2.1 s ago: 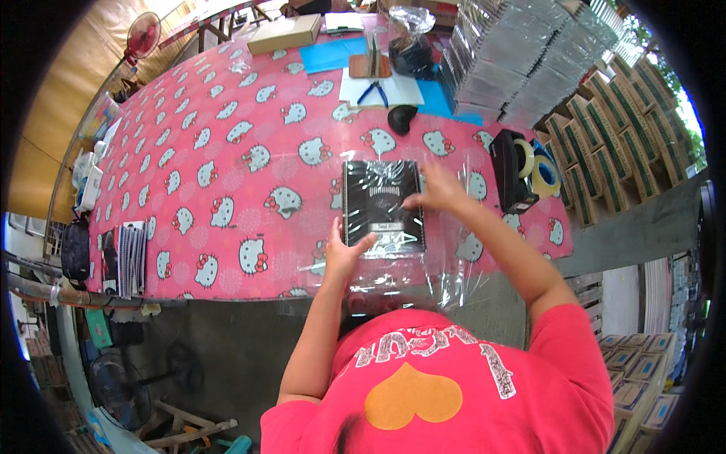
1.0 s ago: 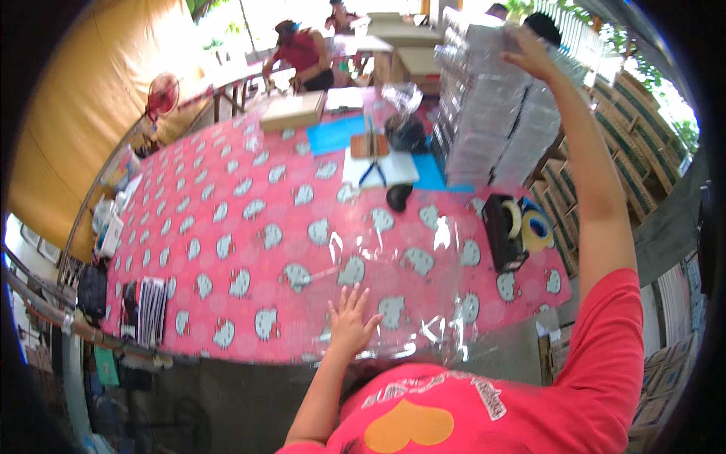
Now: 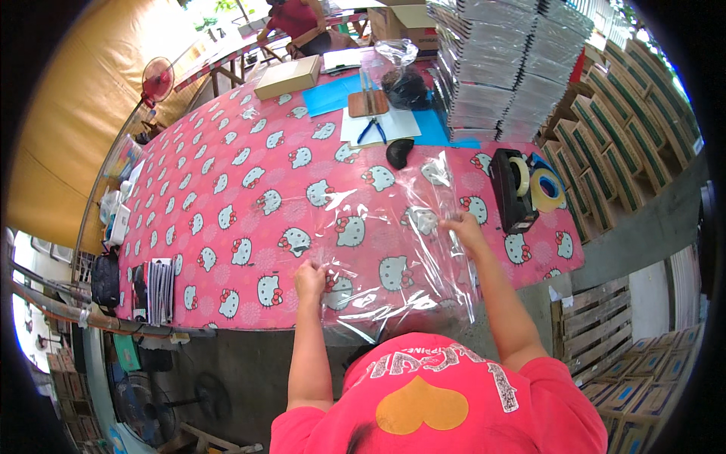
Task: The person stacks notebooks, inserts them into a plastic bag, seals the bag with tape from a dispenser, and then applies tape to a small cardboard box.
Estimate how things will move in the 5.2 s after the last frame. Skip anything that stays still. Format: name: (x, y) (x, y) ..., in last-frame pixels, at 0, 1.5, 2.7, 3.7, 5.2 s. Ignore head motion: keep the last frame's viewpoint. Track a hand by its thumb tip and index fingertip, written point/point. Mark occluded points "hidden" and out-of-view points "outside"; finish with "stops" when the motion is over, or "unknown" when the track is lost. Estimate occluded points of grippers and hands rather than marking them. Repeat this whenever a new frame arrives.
stack of black spiral notebooks: (153, 291) (153, 291) (153, 291) (153, 291) (158, 310)
clear plastic wrapping sheet: (391, 250) (344, 238) (308, 253) (290, 264) (281, 287)
left hand: (324, 264)/(307, 262) (296, 244)/(285, 231) (286, 260)/(272, 249) (288, 271)/(269, 257) (145, 310)/(152, 316)
right hand: (440, 223)/(445, 217) (395, 223)/(400, 215) (377, 252)/(385, 243) (330, 275)/(325, 256) (157, 316)/(177, 296)

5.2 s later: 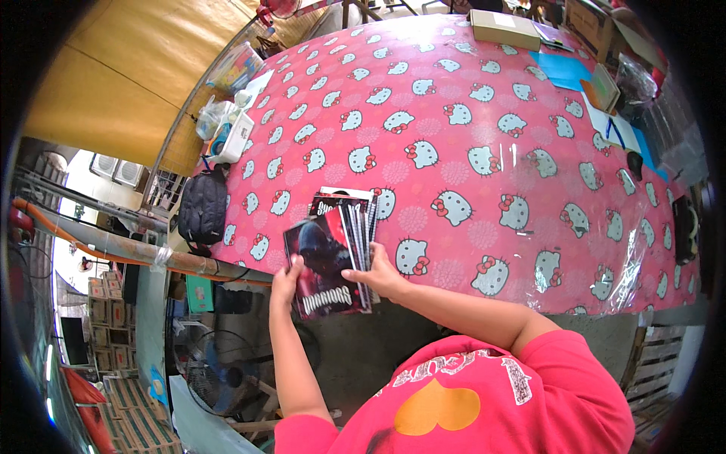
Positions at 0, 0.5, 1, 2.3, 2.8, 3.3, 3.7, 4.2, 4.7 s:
stack of black spiral notebooks: (329, 263) (443, 273) (612, 230) (606, 231) (598, 237) (586, 222) stops
clear plastic wrapping sheet: (561, 216) (561, 216) (561, 216) (561, 216) (561, 216) (587, 256) (602, 248) (604, 256) (624, 256)
left hand: (299, 259)/(300, 266) (426, 322)/(403, 283) (580, 250)/(572, 217) (584, 260)/(568, 219) (577, 258)/(562, 229) (577, 211)/(564, 222) (578, 211)/(561, 219) (577, 210)/(563, 219) (578, 197)/(540, 193)
right hand: (342, 276)/(370, 246) (488, 309)/(485, 244) (626, 251)/(629, 211) (618, 259)/(627, 219) (605, 263)/(610, 228) (630, 226)/(635, 226) (638, 244)/(638, 243) (639, 251)/(645, 253) (637, 250)/(635, 249)

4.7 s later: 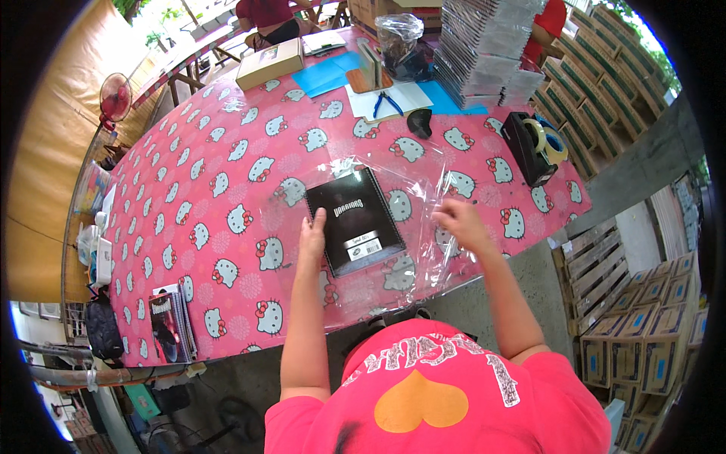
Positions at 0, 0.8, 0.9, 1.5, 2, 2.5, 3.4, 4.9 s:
stack of black spiral notebooks: (355, 221) (356, 217) (358, 217) (337, 226) (349, 223) stops
clear plastic wrapping sheet: (414, 233) (378, 236) (377, 229) (356, 275) (356, 275) (356, 275) (291, 258) (331, 237)
left hand: (325, 207)/(305, 216) (366, 235)/(305, 211) (367, 235)/(306, 210) (314, 227)/(298, 224) (313, 235)/(314, 226) (309, 238)/(313, 229) (274, 264)/(268, 255) (322, 246)/(310, 216)
right hand: (431, 217)/(431, 215) (362, 171)/(374, 148) (347, 155)/(357, 131) (368, 228)/(381, 212) (367, 242)/(385, 206) (358, 250)/(370, 203) (352, 251)/(362, 206) (375, 253)/(353, 201)

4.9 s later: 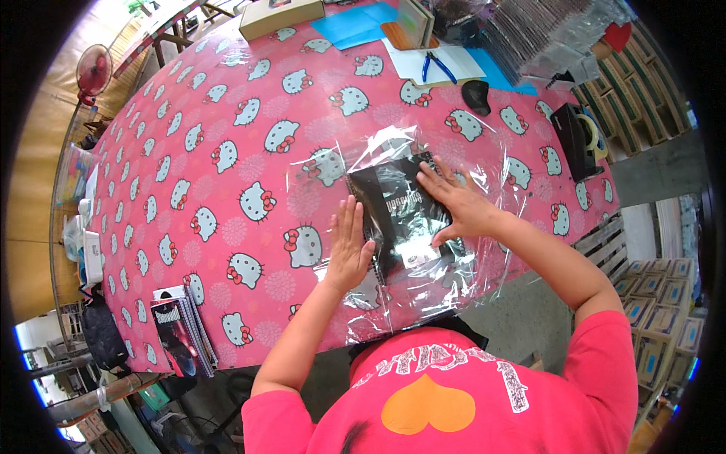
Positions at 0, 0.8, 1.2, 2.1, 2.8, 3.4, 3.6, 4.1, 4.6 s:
stack of black spiral notebooks: (404, 216) (397, 214) (395, 219) (399, 215) (403, 214) (404, 236) stops
clear plastic wrapping sheet: (397, 238) (409, 245) (437, 242) (446, 238) (428, 253) (417, 251) (418, 248) (415, 243) (407, 239)
black tape dispenser: (576, 142) (576, 142) (576, 142) (541, 123) stops
left hand: (373, 240)/(357, 204) (409, 235)/(401, 194) (403, 239)/(393, 193) (405, 234)/(395, 187) (414, 235)/(402, 186) (360, 255)/(356, 239) (350, 217)/(341, 205) (372, 190)/(366, 187) (364, 185)/(354, 182)
right hand: (434, 249)/(411, 188) (404, 253)/(392, 174) (548, 180)/(554, 160) (551, 131)/(549, 139) (399, 212)/(417, 201) (442, 236)/(445, 217) (434, 185)/(433, 176) (405, 170)/(406, 175) (391, 171)/(391, 164)

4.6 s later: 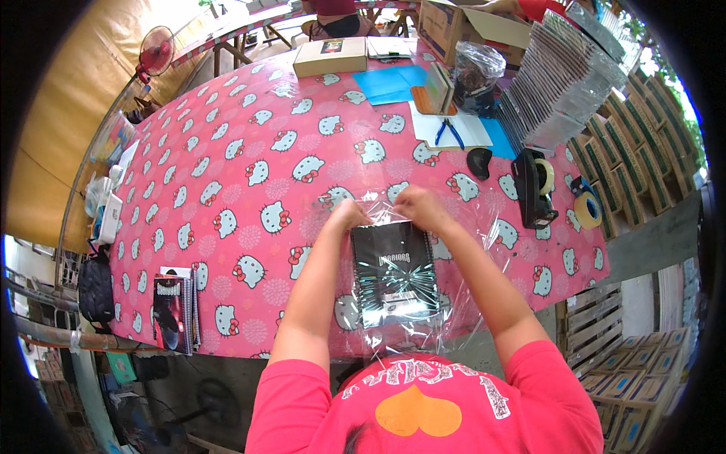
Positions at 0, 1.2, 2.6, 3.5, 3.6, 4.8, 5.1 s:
stack of black spiral notebooks: (395, 272) (396, 274) (398, 280) (398, 233) (397, 231) (427, 281) (415, 278)
clear plastic wrapping sheet: (395, 272) (396, 286) (399, 295) (398, 233) (397, 231) (427, 281) (415, 281)
left hand: (371, 225)/(364, 221) (381, 236)/(367, 210) (383, 242)/(382, 232) (382, 264)/(343, 215) (385, 257)/(345, 210) (418, 315)/(417, 305) (385, 322)/(365, 278)
right hand: (395, 215)/(397, 209) (385, 260)/(386, 239) (382, 226)/(402, 221) (435, 249)/(452, 200) (433, 246)/(447, 197) (463, 298)/(460, 264) (448, 312)/(439, 281)

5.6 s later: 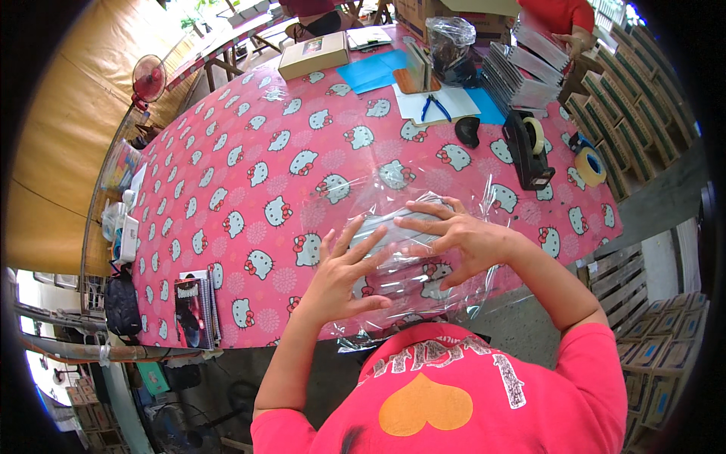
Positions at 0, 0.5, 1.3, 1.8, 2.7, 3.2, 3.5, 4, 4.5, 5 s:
stack of black spiral notebooks: (397, 241) (395, 242) (409, 238) (405, 236) (400, 238) (409, 240) (399, 244) (398, 242) (392, 222) (395, 238)
clear plastic wrapping sheet: (397, 244) (395, 245) (407, 234) (402, 230) (397, 224) (409, 236) (399, 240) (394, 234) (389, 210) (398, 254)
left hand: (396, 305)/(396, 246) (382, 311)/(372, 250) (391, 310)/(406, 249) (393, 308)/(407, 246) (397, 253)/(379, 217) (395, 256)/(390, 208) (385, 252)/(383, 231) (384, 235)/(372, 219) (378, 196)/(371, 192) (400, 290)/(382, 277)
right hand: (449, 288)/(409, 258) (464, 300)/(403, 265) (543, 158)/(547, 167) (483, 185)/(485, 191) (419, 184)/(414, 156) (431, 250)/(409, 206) (416, 244)/(413, 230) (407, 233)/(419, 223) (392, 193)/(399, 187) (410, 275)/(416, 263)

